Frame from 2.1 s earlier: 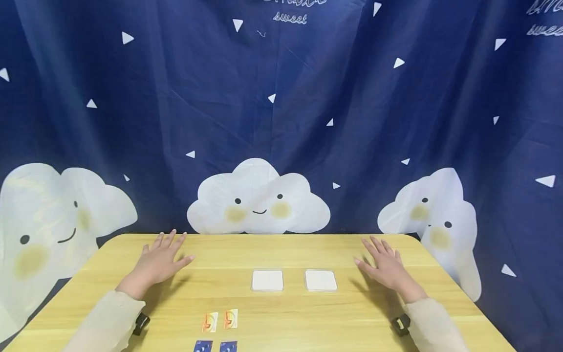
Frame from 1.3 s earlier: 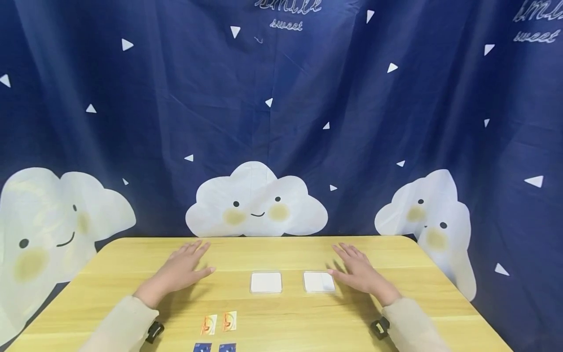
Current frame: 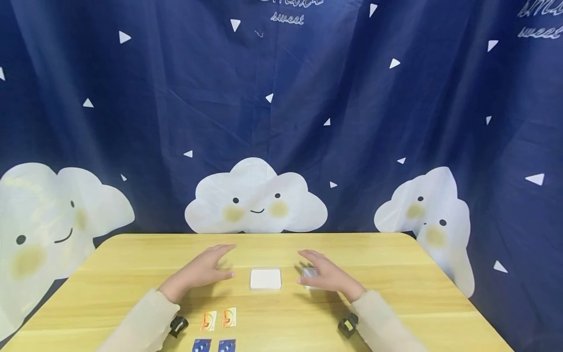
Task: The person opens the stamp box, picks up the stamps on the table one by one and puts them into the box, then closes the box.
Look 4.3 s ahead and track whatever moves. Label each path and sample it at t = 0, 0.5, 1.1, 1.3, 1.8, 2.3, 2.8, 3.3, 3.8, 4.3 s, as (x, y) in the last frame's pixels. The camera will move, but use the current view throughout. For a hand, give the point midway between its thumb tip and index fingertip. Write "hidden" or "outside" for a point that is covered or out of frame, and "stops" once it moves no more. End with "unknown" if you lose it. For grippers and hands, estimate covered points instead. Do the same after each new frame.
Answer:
left hand: (233, 260) (242, 260) (257, 266) (259, 270) (254, 276) (252, 279) stops
right hand: (297, 266) (284, 270) (278, 275) (276, 277) (277, 279) stops

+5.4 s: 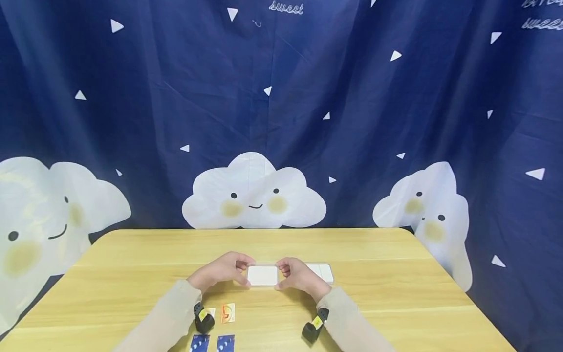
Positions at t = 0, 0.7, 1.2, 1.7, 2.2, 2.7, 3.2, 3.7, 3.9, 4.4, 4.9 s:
clear plastic box lid: (262, 274) (263, 269) (261, 260) (261, 251) (261, 246) (261, 245) (261, 250) stops
left hand: (250, 277) (248, 269) (247, 261) (248, 251) stops

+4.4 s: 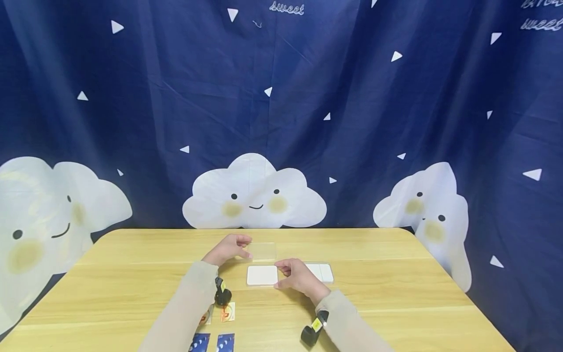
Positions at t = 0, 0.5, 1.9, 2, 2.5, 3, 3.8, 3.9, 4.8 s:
left hand: (249, 250) (249, 250) (250, 245) (250, 244) (255, 244) (271, 246) (296, 257) (299, 261) (306, 274)
right hand: (273, 278) (273, 280) (283, 273) (285, 272) (310, 270) (326, 270) (330, 273) stops

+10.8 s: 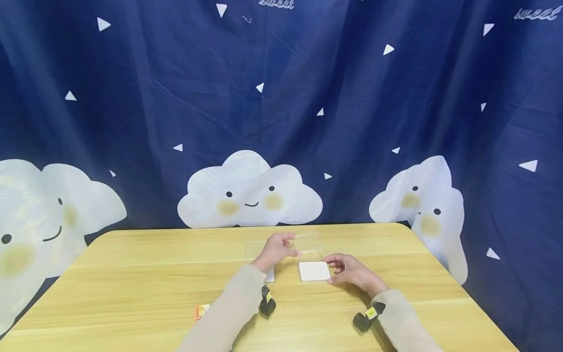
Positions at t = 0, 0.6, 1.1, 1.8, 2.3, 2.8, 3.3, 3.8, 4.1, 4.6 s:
left hand: (297, 245) (292, 253) (294, 246) (293, 244) (290, 235) (269, 233) (243, 244) (222, 261) (215, 273) (204, 293)

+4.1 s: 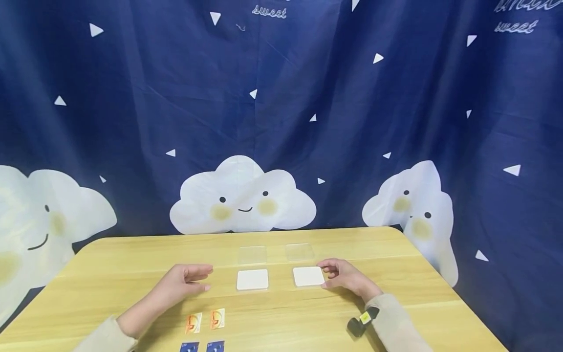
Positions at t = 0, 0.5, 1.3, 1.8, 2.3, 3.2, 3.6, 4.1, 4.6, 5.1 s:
left hand: (209, 279) (197, 300) (189, 317) (188, 321) (187, 325) (185, 326) (185, 326) (186, 323) (188, 317) (190, 313)

